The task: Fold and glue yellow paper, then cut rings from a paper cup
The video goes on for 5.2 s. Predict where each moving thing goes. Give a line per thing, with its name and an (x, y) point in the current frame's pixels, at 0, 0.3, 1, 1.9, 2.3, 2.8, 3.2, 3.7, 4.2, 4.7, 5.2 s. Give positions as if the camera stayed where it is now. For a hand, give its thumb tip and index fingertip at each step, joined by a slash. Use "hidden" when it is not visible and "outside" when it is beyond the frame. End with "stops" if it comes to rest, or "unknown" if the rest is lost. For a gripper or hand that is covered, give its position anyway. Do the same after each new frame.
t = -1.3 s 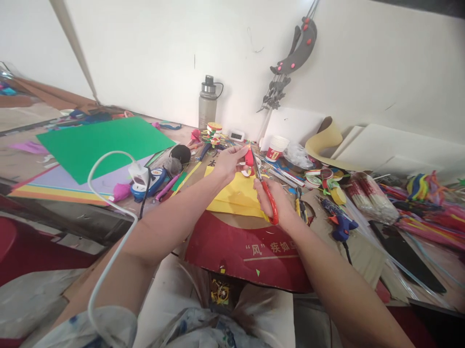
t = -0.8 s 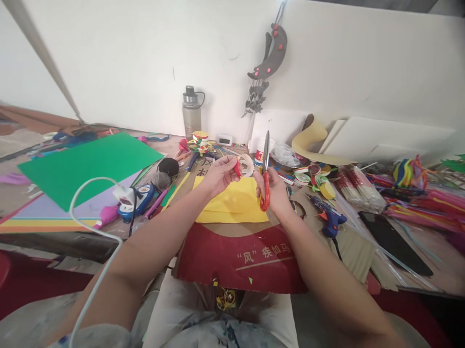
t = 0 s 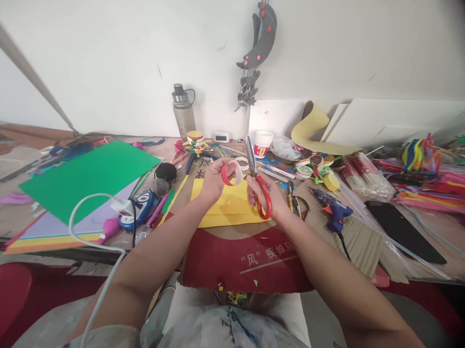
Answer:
red-handled scissors: (256, 178) (253, 179) (248, 182) (248, 183) (248, 183) (249, 183) (251, 185) (249, 182) (249, 182) (254, 183) (263, 175)
red cut paper cup: (232, 173) (225, 168) (224, 167) (227, 170) (225, 169) (224, 169) (222, 167) (225, 172) (225, 172) (222, 169) (245, 182)
left hand: (242, 164)/(235, 168) (236, 158)/(227, 163) (233, 154)/(225, 161) (238, 160)/(225, 166) (240, 158)/(224, 168) (236, 161)/(224, 163) (234, 160)/(222, 164) (240, 160)/(227, 163) (239, 164)/(227, 166) (238, 167)/(231, 173) (254, 178)/(243, 177)

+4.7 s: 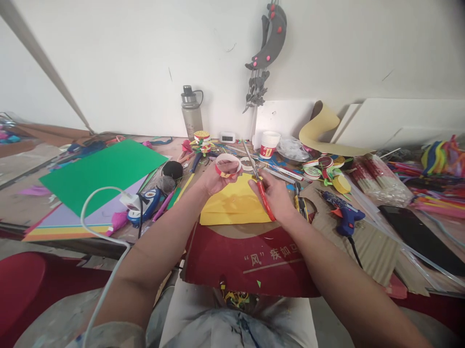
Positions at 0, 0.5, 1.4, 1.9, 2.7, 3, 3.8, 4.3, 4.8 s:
red-handled scissors: (259, 182) (268, 173) (253, 183) (254, 183) (269, 171) (265, 176) (255, 183) stops
red cut paper cup: (227, 166) (250, 180) (230, 165) (228, 163) (252, 177) (234, 164) (230, 163) stops
left hand: (243, 164)/(236, 171) (260, 176)/(248, 175) (245, 159)/(231, 163) (243, 159)/(232, 164) (262, 183)/(253, 180) (248, 161)/(234, 164) (240, 158)/(229, 158) (241, 160)/(230, 159) (244, 156)/(228, 160)
right hand: (246, 181)/(251, 183) (249, 175)/(259, 176) (245, 185)/(247, 177) (246, 185)/(248, 178) (249, 175)/(259, 173) (250, 176)/(254, 167) (245, 185)/(246, 177) stops

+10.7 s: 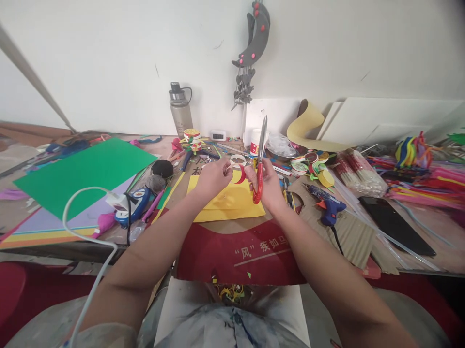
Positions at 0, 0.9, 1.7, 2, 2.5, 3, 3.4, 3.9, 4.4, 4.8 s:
red-handled scissors: (260, 164) (265, 171) (249, 174) (249, 173) (247, 174) stops
red cut paper cup: (238, 173) (240, 167) (225, 153) (224, 151) (220, 151) (222, 153) (221, 152) (219, 151) (222, 155) (220, 152)
left hand: (227, 171)/(228, 172) (246, 175)/(250, 161) (229, 159)/(224, 141) (229, 158)/(224, 142) (216, 149)/(219, 144) (220, 155)/(223, 148) (219, 154)/(221, 147) (214, 143)/(220, 147) (216, 146)/(223, 151) (215, 145)/(220, 140)
right hand: (240, 167)/(251, 165) (248, 164)/(250, 168) (240, 176)/(242, 171) (243, 176)/(243, 171) (244, 178)/(245, 172) (242, 177)/(244, 169) (243, 177)/(244, 172) stops

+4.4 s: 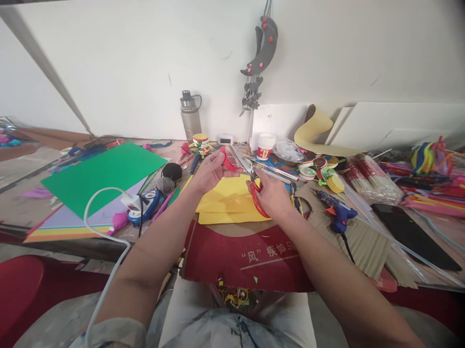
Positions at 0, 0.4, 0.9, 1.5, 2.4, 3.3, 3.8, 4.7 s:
left hand: (225, 150)/(231, 154) (224, 149)/(229, 144) (228, 157)/(232, 153) stops

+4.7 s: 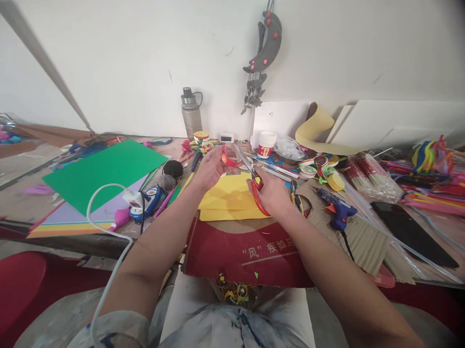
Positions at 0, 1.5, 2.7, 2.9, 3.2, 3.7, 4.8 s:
left hand: (223, 142)/(232, 150) (227, 142)/(235, 152) (228, 152)/(237, 150) (227, 150)/(238, 151) (225, 140)/(235, 151) (219, 136)/(233, 152) (233, 150)/(230, 149)

